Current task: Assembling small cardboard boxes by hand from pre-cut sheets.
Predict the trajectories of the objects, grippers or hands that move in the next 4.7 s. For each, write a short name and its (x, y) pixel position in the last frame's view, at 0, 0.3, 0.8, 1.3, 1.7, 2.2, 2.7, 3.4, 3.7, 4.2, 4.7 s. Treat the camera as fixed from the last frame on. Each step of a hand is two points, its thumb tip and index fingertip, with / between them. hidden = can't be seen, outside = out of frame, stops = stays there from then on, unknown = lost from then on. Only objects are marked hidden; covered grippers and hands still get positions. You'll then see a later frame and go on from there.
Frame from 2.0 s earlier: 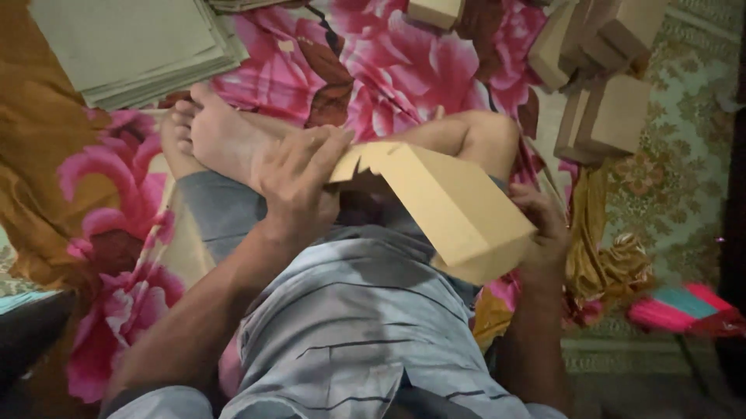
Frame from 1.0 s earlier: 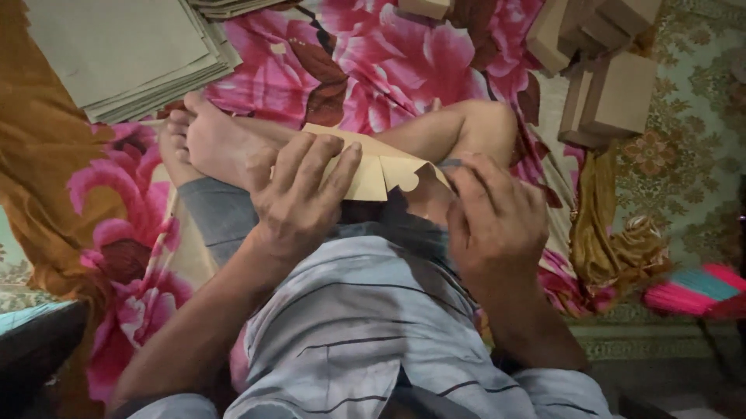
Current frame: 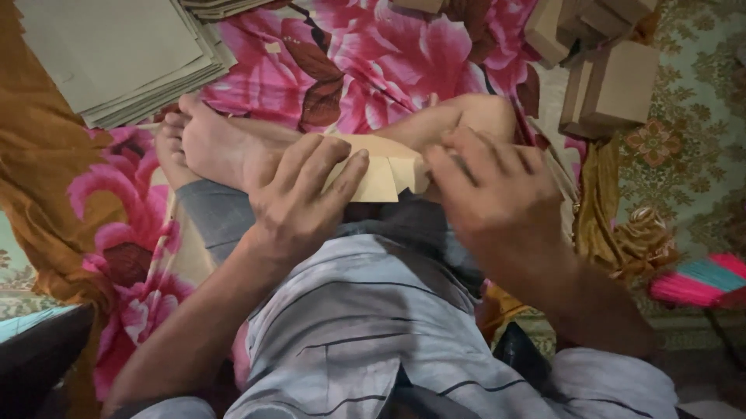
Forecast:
tan folding cardboard box: (375, 169) (370, 167) (391, 138) (375, 126) (361, 116) (369, 130) (372, 145) (372, 153) (376, 159) stops
left hand: (345, 159)/(361, 157) (336, 171)/(358, 157) (396, 275)/(376, 253) (390, 174)/(392, 160) (345, 133)/(364, 138) (359, 137)/(340, 192) (378, 149)/(387, 167) (371, 149)/(389, 160) (373, 159)/(388, 182) (391, 190)/(400, 199) (384, 174)/(387, 203)
right hand: (439, 155)/(431, 151) (439, 148)/(438, 171) (469, 137)/(461, 121) (449, 131)/(452, 116) (414, 154)/(419, 138) (418, 161)/(409, 135) (420, 186)/(408, 164) (417, 200)/(395, 172) (417, 204)/(407, 183) (420, 192)/(416, 194) (421, 186)/(423, 192)

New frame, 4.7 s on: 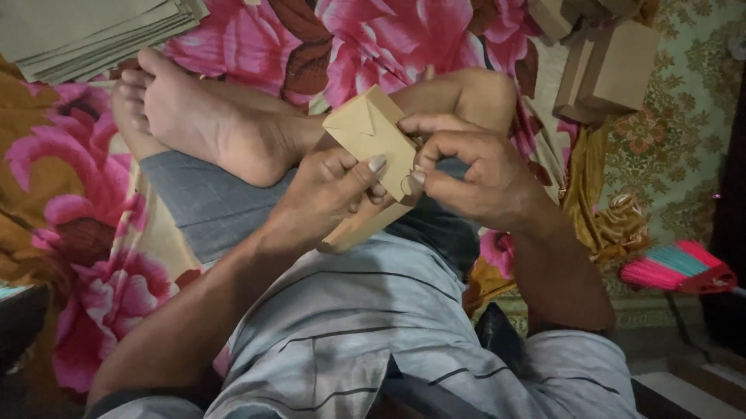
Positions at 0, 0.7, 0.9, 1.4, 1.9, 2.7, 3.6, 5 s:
left hand: (381, 159)/(383, 191) (379, 161)/(382, 191) (380, 159)/(382, 194) (382, 161)/(382, 198) (379, 158)/(379, 195) (372, 138)/(362, 176) (374, 143)/(361, 181) (391, 171)/(393, 201)
right hand: (422, 174)/(424, 181) (414, 170)/(418, 168) (416, 165)/(420, 163) (409, 169)/(411, 162) (404, 170)/(415, 163) (400, 166)/(409, 160) (399, 179)/(414, 153) (410, 176)/(411, 178)

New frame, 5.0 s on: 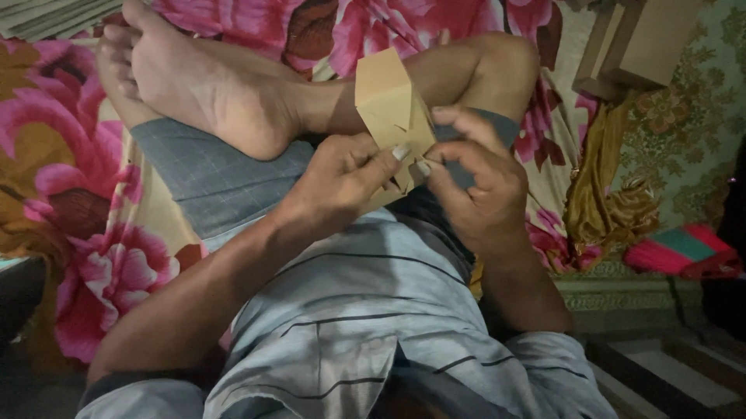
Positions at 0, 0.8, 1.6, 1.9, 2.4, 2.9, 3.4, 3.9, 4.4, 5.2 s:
tan folding cardboard box: (393, 114) (384, 104) (395, 129) (391, 125) (369, 93) (361, 106) (349, 101) (335, 86) (315, 31) (305, 68)
left hand: (404, 150)/(404, 182) (407, 149)/(405, 149) (408, 188)/(408, 192) (408, 183)/(403, 191) (373, 148)/(379, 144) (391, 167)/(393, 160) (377, 158)/(373, 166) (346, 148)/(346, 140) (345, 146)/(334, 122) (361, 151)/(356, 142)
right hand: (425, 156)/(425, 158) (427, 147)/(430, 138) (413, 149)/(419, 109) (410, 148)/(420, 95) (403, 170)/(412, 140) (396, 167)/(409, 139) (400, 156)/(401, 137) (385, 170)/(401, 138) (373, 168)/(389, 135) (383, 145)/(392, 126)

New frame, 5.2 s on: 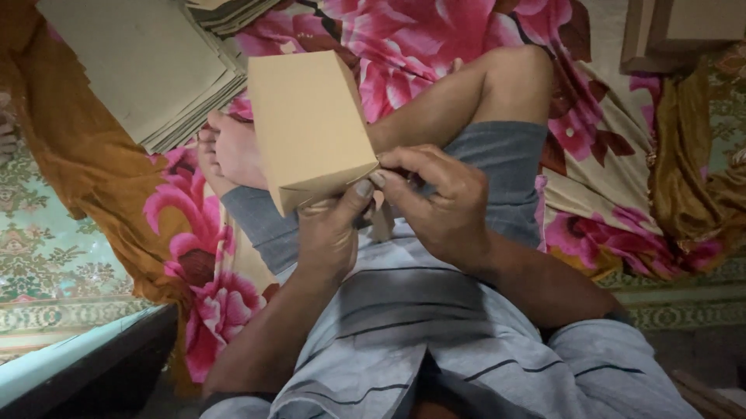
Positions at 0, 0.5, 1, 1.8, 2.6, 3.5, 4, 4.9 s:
tan folding cardboard box: (311, 128) (342, 148) (362, 177) (412, 96) (396, 110) (400, 113) (397, 113) (407, 115)
left hand: (373, 181)/(368, 174) (315, 224)/(330, 204) (271, 133)/(274, 125) (303, 169)/(295, 131) (367, 169)/(333, 138) (370, 171)/(339, 139) (415, 192)/(324, 139) (327, 186)/(334, 142)
right hand: (380, 172)/(383, 156) (460, 74)/(440, 74) (455, 99)/(421, 104) (438, 93)/(435, 80) (401, 119)/(404, 109) (416, 115)/(417, 103) (409, 124)/(412, 104) (423, 120)/(425, 113)

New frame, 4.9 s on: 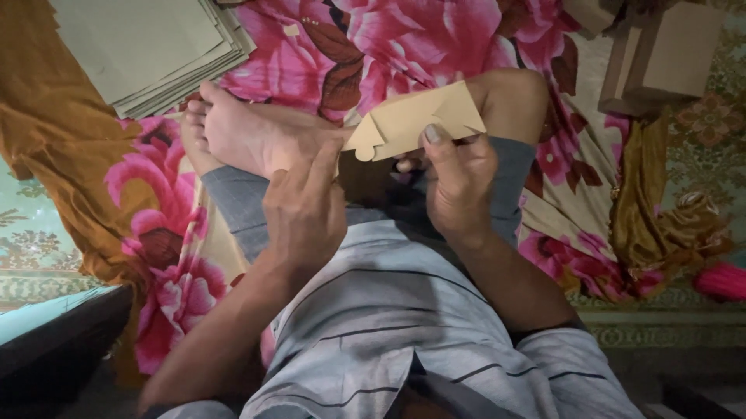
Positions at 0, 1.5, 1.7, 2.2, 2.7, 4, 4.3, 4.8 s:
tan folding cardboard box: (414, 121) (414, 132) (415, 130) (407, 135) (402, 139) (393, 119) (363, 55) (317, 169)
left hand: (324, 181)/(338, 137) (360, 172)/(356, 155) (364, 189)/(361, 159) (347, 162)/(339, 114) (363, 183)/(373, 172) (339, 149)/(341, 148) (298, 116)/(299, 96) (282, 152)/(275, 72)
right hand: (430, 128)/(430, 122) (401, 159)/(396, 152) (407, 163)/(399, 152) (400, 172)/(386, 159) (391, 184)/(376, 178) (389, 152)/(382, 150) (366, 82)/(351, 82) (357, 175)/(379, 181)

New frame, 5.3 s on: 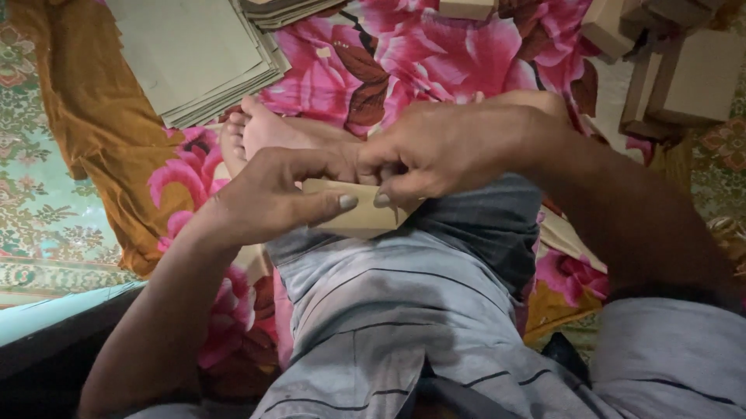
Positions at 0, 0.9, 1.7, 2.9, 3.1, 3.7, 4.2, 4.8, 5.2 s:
tan folding cardboard box: (361, 207) (358, 218) (354, 220) (347, 218) (345, 215) (351, 216) (353, 214) stops
left hand: (351, 202)/(360, 201) (333, 214)/(341, 212) (346, 204)/(348, 218) (345, 201)/(353, 207) (345, 195)/(352, 201) (351, 201)/(359, 208) (347, 199)/(355, 207) (346, 201)/(352, 208) (356, 203)/(361, 212)
right hand: (388, 193)/(390, 194) (376, 232)/(385, 212) (372, 235)/(377, 208) (365, 233)/(372, 214) (366, 221)/(383, 197) (371, 219)/(379, 198) (376, 209)/(377, 205) (373, 216)/(378, 220) (377, 225)/(382, 229)

